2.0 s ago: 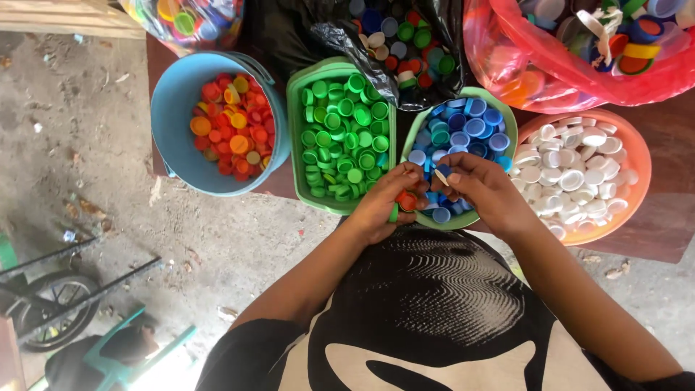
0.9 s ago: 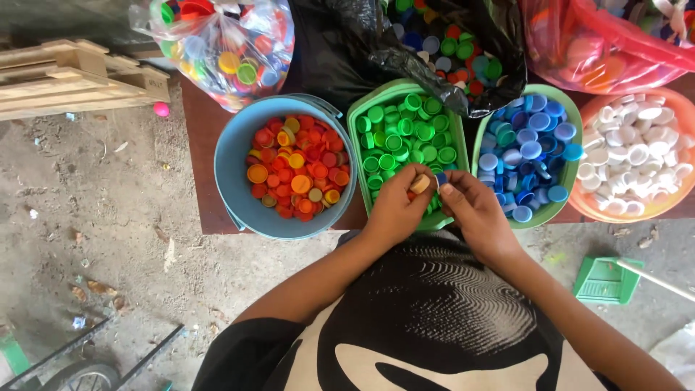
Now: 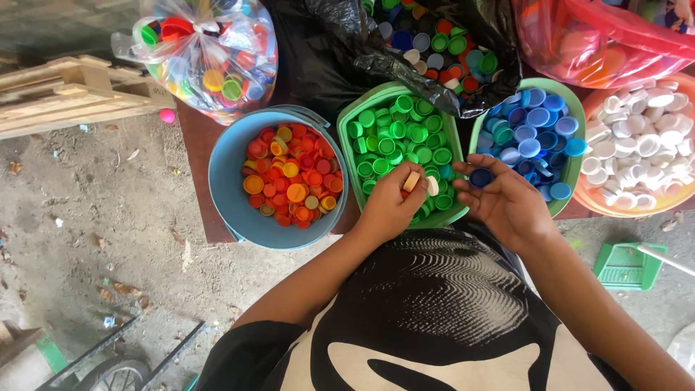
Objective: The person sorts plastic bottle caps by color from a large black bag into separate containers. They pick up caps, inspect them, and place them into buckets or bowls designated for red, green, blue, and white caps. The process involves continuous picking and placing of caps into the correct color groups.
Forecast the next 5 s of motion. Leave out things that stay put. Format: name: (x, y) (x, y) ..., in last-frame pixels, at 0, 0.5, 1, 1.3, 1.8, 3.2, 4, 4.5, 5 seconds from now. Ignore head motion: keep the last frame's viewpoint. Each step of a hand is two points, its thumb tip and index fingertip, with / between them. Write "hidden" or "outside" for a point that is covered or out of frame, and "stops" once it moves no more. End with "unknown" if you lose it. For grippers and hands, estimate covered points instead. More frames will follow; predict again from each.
tan bottle cap: (410, 181) (415, 185) (413, 185) (428, 196) (430, 192) (440, 178) (454, 164) (390, 183) (254, 200)
small red bottle cap: hidden hidden hidden hidden hidden (424, 191) (439, 185) stops
left hand: (426, 185)/(421, 182) (432, 187)/(428, 185) (431, 189)/(429, 189) (445, 204)/(441, 202) (428, 199)/(436, 192) (420, 186)/(430, 182) (391, 172)/(407, 163) (384, 171)/(398, 167) (392, 187)/(414, 165)
right hand: (488, 182)/(472, 158) (445, 208)/(443, 176) (604, 172)/(641, 137) (456, 193)/(449, 170) (433, 207)/(437, 197) (446, 188)/(439, 166) (479, 160)/(457, 145) (423, 184)/(390, 154) (413, 172)/(401, 156)

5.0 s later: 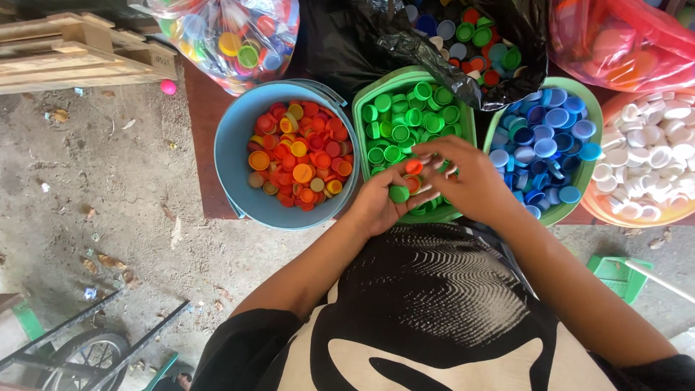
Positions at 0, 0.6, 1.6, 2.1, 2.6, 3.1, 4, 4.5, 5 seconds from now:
orange-red bottle cap: (414, 166) (433, 181) (429, 179) (428, 178) (433, 172) (456, 161) hidden hidden hidden
yellow bottle cap: (417, 182) (420, 186) (422, 183) (423, 182) (424, 186) (426, 190) (418, 184) (439, 154) (437, 154)
left hand: (404, 178)/(427, 158) (412, 184)/(438, 161) (413, 189)/(440, 165) (419, 181)/(437, 169) (427, 173)/(437, 164) (419, 166)/(434, 167) (414, 167)/(432, 162) (407, 158)/(424, 160) (401, 181)/(423, 158)
right hand: (429, 164)/(418, 147) (441, 188)/(431, 167) (430, 200)/(427, 187) (431, 189)/(437, 182) (436, 182)/(440, 163) (456, 160)/(455, 152) (456, 158)/(459, 148) (436, 163)/(445, 154) (434, 161)/(439, 148)

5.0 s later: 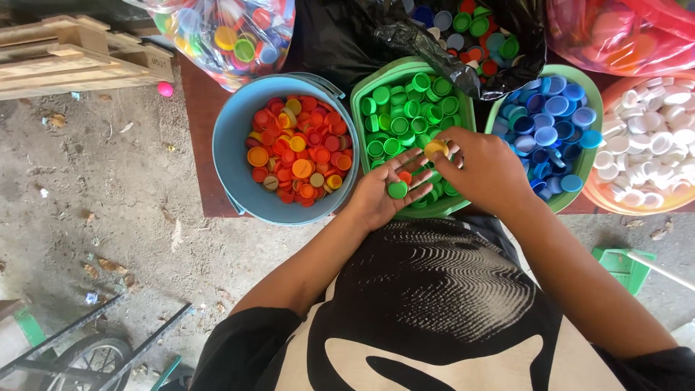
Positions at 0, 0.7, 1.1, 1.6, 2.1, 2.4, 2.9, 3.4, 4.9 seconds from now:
orange-red bottle cap: (405, 177) (403, 171) (405, 169) (391, 136) (372, 129) stops
left hand: (399, 178)/(421, 154) (394, 163)/(419, 147) (387, 155)/(415, 143) (380, 157)/(406, 142) (395, 163)/(415, 152) (411, 175)/(425, 163) (407, 172)/(422, 159) (406, 164)/(418, 153) (422, 159)/(434, 149)
right hand: (433, 157)/(438, 143) (414, 197)/(408, 177) (421, 181)/(410, 159) (445, 146)/(444, 130) (456, 182)/(453, 169) (455, 180)/(455, 175) (446, 187)/(438, 182) (452, 178)/(445, 167) (438, 169)/(449, 153)

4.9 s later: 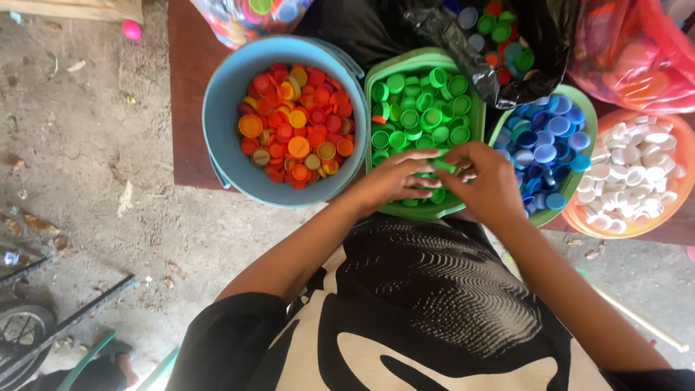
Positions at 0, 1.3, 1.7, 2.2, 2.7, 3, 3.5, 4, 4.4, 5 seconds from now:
small red bottle cap: hidden hidden (450, 158) (453, 166) (438, 182) (446, 181) (460, 178) (455, 182) (483, 187) (503, 192)
wide green bottle cap: (444, 165) (427, 167) (457, 156) (461, 164) (446, 179) (444, 176) (458, 176) (450, 182) (473, 186) (491, 189)
left hand: (424, 162)/(435, 154) (411, 140)/(439, 146) (433, 170)/(439, 143) (439, 190)/(449, 163) (434, 202)/(433, 174) (433, 197)/(423, 188) (438, 193)/(439, 177) (452, 198)/(459, 172) (476, 201)/(482, 172) (495, 206)/(501, 175)
right hand: (441, 174)/(453, 160) (427, 192)/(422, 163) (454, 170)/(449, 148) (458, 175)/(452, 154) (444, 190)/(438, 169) (449, 184)/(441, 166) (469, 176)/(450, 146) (466, 189)/(446, 153) (483, 184)/(460, 169) (490, 195)/(464, 181)

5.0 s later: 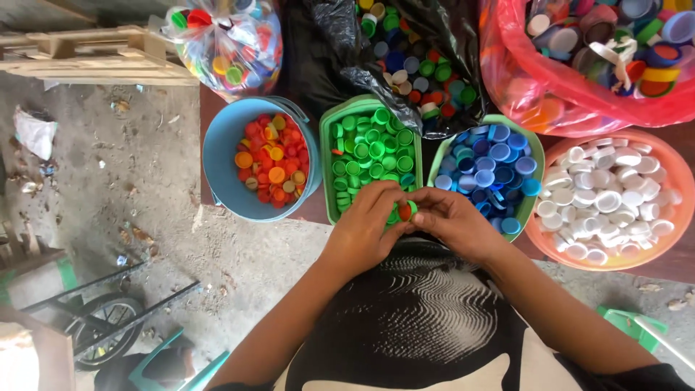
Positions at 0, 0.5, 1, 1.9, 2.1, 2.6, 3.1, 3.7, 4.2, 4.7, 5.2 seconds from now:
small red bottle cap: (405, 211) (408, 203) (407, 211) (406, 205) hidden hidden hidden (417, 199) stops
wide green bottle cap: (410, 209) (414, 202) (412, 207) (411, 204) (410, 208) (404, 218) (407, 204) (421, 196) (426, 198) stops
left hand: (405, 224)/(402, 195) (415, 219)/(409, 189) (409, 227)/(404, 200) (402, 212)/(403, 198) (399, 216)/(400, 198) (393, 213)/(399, 199) (372, 176)/(402, 168) (396, 194)/(395, 165) (424, 221)/(412, 190) (422, 218)/(410, 194) (421, 219)/(407, 204)
right hand: (415, 214)/(400, 201) (425, 206)/(408, 193) (420, 207)/(405, 199) (418, 207)/(404, 202) (416, 207)/(401, 204) (410, 217)/(400, 216) (412, 220)/(405, 190) (428, 208)/(414, 190) (435, 202)/(421, 188) stops

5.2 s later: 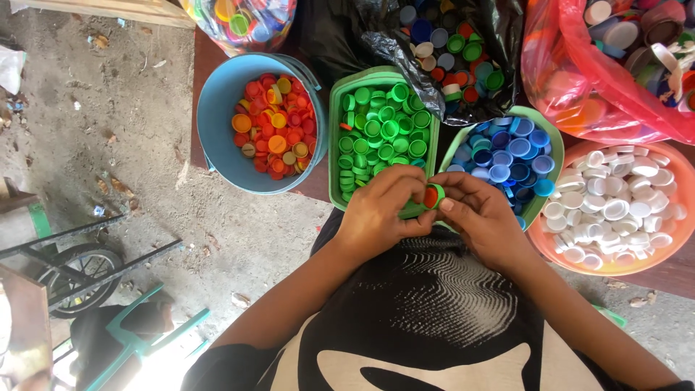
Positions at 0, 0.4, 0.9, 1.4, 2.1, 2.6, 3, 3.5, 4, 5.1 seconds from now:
small red bottle cap: (430, 197) (433, 200) (430, 204) (431, 204) (435, 202) (432, 202) (425, 210) hidden hidden (334, 179)
wide green bottle cap: (437, 195) (440, 197) (437, 202) (437, 200) (440, 196) (439, 197) (429, 202) (405, 207) hidden (339, 178)
left hand: (431, 214)/(420, 197) (431, 213)/(430, 183) (429, 219)/(431, 190) (425, 218)/(436, 182) (432, 212)/(438, 180) (429, 212)/(433, 185) (426, 221)/(419, 204) (396, 227)/(401, 204) (358, 211)/(356, 194) (318, 172)/(320, 163)
right hand: (445, 201)/(432, 181) (446, 201)/(435, 183) (444, 204)/(430, 192) (447, 200)/(426, 192) (448, 194)/(429, 184) (448, 193)/(426, 188) (434, 203)/(415, 198) (408, 216)/(392, 211) (377, 200)/(364, 205) (337, 194)/(347, 168)

